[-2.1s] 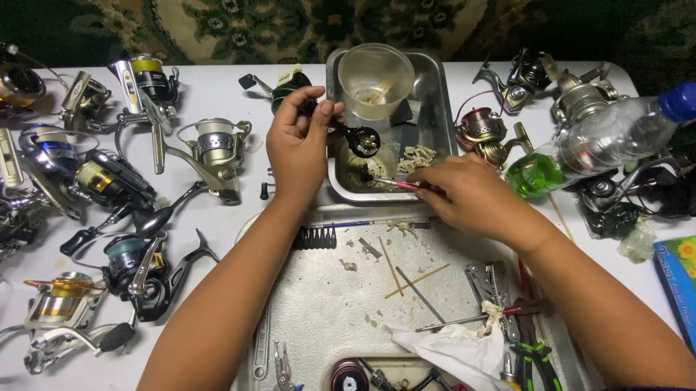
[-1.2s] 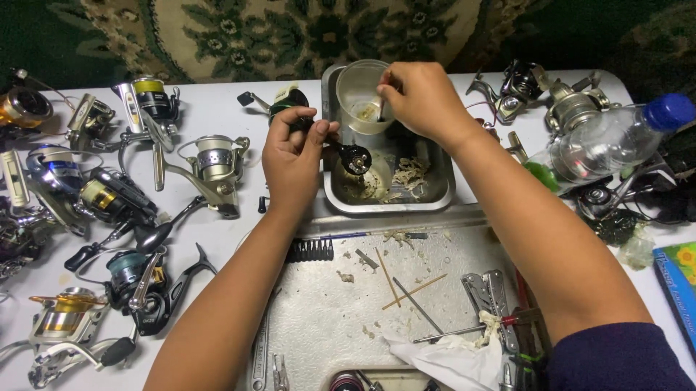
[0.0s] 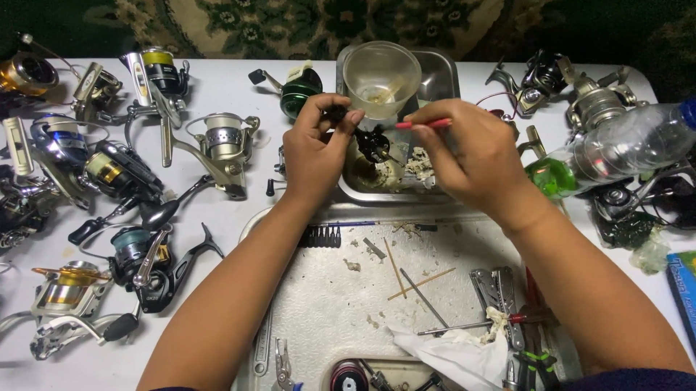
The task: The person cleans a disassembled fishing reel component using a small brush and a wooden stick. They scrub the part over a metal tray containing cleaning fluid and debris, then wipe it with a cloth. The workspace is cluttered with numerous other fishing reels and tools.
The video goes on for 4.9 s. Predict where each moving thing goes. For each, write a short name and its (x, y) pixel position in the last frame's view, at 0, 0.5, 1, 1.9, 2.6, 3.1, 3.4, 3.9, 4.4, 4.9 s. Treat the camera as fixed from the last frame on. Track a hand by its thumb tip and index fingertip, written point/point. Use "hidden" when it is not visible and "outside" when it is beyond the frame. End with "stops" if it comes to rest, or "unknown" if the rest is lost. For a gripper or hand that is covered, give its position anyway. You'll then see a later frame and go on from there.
small red-handled brush: (413, 125) (424, 131) (421, 142) (404, 165) (385, 184) (388, 183) (398, 177) (411, 171) (407, 176) (454, 157)
left hand: (359, 115)/(350, 106) (361, 118)/(352, 108) (369, 129)/(368, 119) (367, 123)/(365, 113) (362, 120)/(354, 100) (349, 108)/(334, 90) (350, 107)/(334, 88) (351, 109)/(337, 89) (353, 112)/(341, 92) (354, 123)/(354, 97)
right hand: (418, 128)/(417, 120) (429, 134)/(427, 132) (418, 141)/(418, 140) (394, 164)/(395, 164) (384, 196)/(387, 197) (388, 203)/(386, 198) (404, 198)/(402, 191) (411, 192)/(417, 181) (408, 195)/(411, 188) (462, 164)/(465, 160)

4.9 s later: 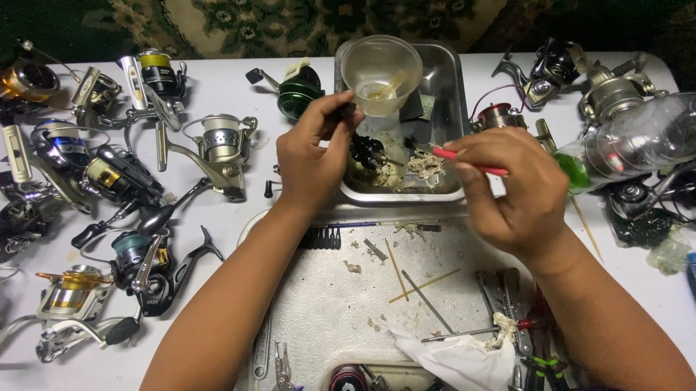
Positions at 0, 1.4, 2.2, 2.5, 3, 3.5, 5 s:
black fishing reel body: (364, 148) (375, 157) (376, 153) (368, 148) stops
small red-handled brush: (452, 156) (429, 155) (440, 145) (436, 158) (435, 158) (427, 153) (435, 162)
left hand: (351, 122)/(349, 95) (366, 134)/(371, 114) (369, 131)/(371, 119) (350, 113)/(344, 100) (354, 119)/(350, 107) (359, 127)/(362, 116) (348, 113)/(342, 102)
right hand: (461, 163)/(464, 159) (432, 165)/(434, 160) (442, 152)/(438, 147) (442, 165)/(441, 159) (437, 163)/(435, 158) (425, 164)/(428, 157) (441, 166)/(431, 163)

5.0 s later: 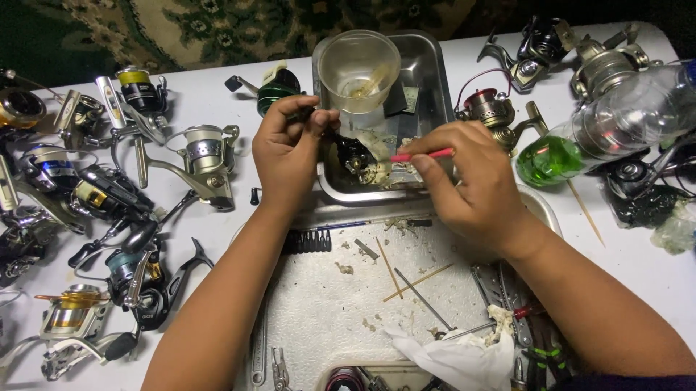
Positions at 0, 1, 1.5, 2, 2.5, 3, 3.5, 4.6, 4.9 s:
small red-handled brush: (411, 157) (418, 145) (404, 169) (387, 163) (385, 177) (386, 185) (390, 177) (379, 174) (380, 176)
left hand: (321, 114)/(315, 103) (315, 108)/(306, 98) (311, 105)/(299, 98) (312, 104)/(299, 95) (314, 106)/(303, 95) (313, 106)/(301, 96) (319, 109)/(305, 95) (341, 128)/(333, 104) (338, 127)/(333, 104)
right hand: (417, 161)/(408, 159) (429, 145)/(425, 139) (412, 177)/(413, 171) (388, 178)/(387, 173) (386, 189)/(391, 193) (394, 200)/(397, 195) (401, 183)/(397, 193) (395, 188)/(391, 188) (396, 184)/(387, 178)

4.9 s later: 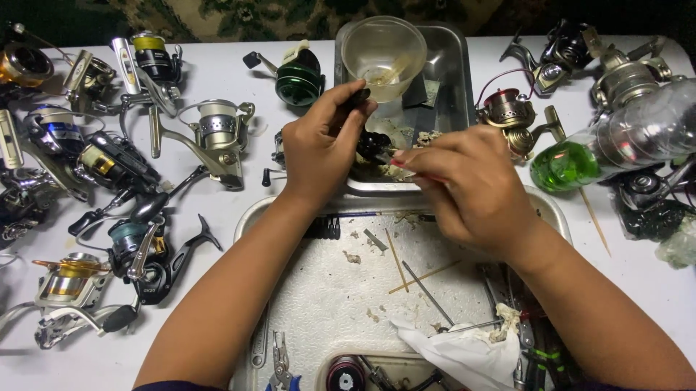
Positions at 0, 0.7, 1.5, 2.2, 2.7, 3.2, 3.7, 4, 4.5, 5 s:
small red-handled brush: (403, 164) (415, 166) (433, 150) (432, 165) (427, 167) (431, 176) (424, 169) (428, 169) (439, 157) (434, 153)
left hand: (361, 112)/(360, 86) (364, 112)/(365, 87) (358, 100)/(356, 90) (345, 92)/(341, 81) (341, 87)/(336, 79) (343, 89)/(337, 78) (352, 95)/(344, 81) (349, 94)/(341, 79) (349, 94)/(340, 78) (347, 91)/(325, 66)
right hand: (418, 174)/(411, 166) (439, 172)/(428, 172) (441, 160)/(439, 150) (438, 170)/(431, 162) (434, 174)/(428, 163) (441, 188)/(441, 177) (425, 185)/(431, 173) (428, 179)/(434, 168) (449, 165)/(450, 157) (442, 162)/(445, 151)

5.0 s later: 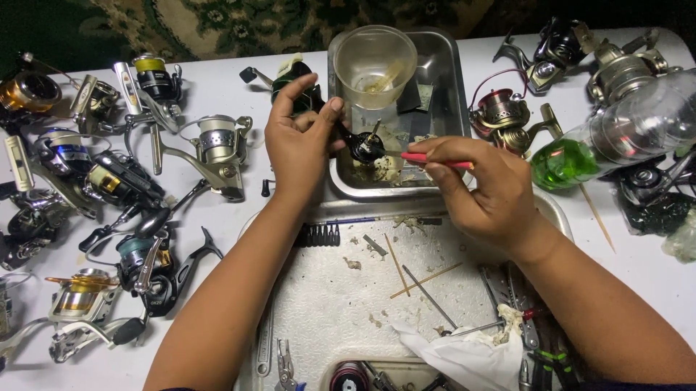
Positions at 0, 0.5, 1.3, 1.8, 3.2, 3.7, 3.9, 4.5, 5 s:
small red-handled brush: (424, 159) (421, 160) (438, 141) (433, 152) (496, 113) (447, 170) (443, 178) (425, 174) (425, 174)
wooden stick: (425, 279) (425, 279) (425, 279) (425, 279) (425, 279) (425, 279) (425, 279) (426, 280) (440, 213)
right hand: (432, 167)/(434, 156) (434, 174)/(438, 171) (452, 157)/(451, 144) (446, 163)/(448, 156) (525, 85)/(527, 96) (463, 178)/(466, 171) (468, 184)/(466, 179) (454, 271)/(456, 279) (480, 264)/(465, 260)

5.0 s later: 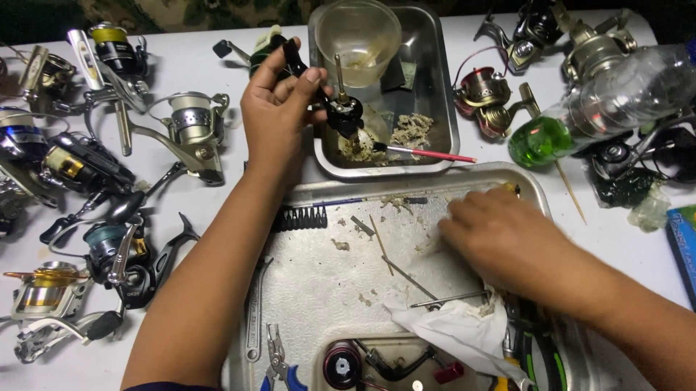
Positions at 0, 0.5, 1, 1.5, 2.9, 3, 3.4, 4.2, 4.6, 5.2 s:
black fishing reel body: (339, 111) (352, 124) (355, 130) (358, 128) (356, 118) stops
wooden stick: (429, 191) (456, 69) (424, 93) (421, 95) (464, 119) (453, 136) (412, 155) (418, 149) (408, 156) (418, 142)
left hand: (315, 73)/(294, 43) (333, 84)/(315, 60) (340, 85)/(328, 56) (339, 88)/(317, 67) (329, 79)/(299, 56) (328, 77)/(300, 55) (328, 76)/(302, 52) (326, 76)/(298, 52) (325, 76)/(296, 52) (327, 83)/(304, 63)
right hand: (465, 240)/(451, 237) (424, 92)/(440, 75) (397, 112)/(410, 98) (402, 109)/(413, 98) (432, 119)/(446, 114) (413, 144)/(422, 136) (389, 141)/(393, 142) (390, 146)/(390, 141) (389, 150)/(383, 144) (391, 134)/(386, 140)

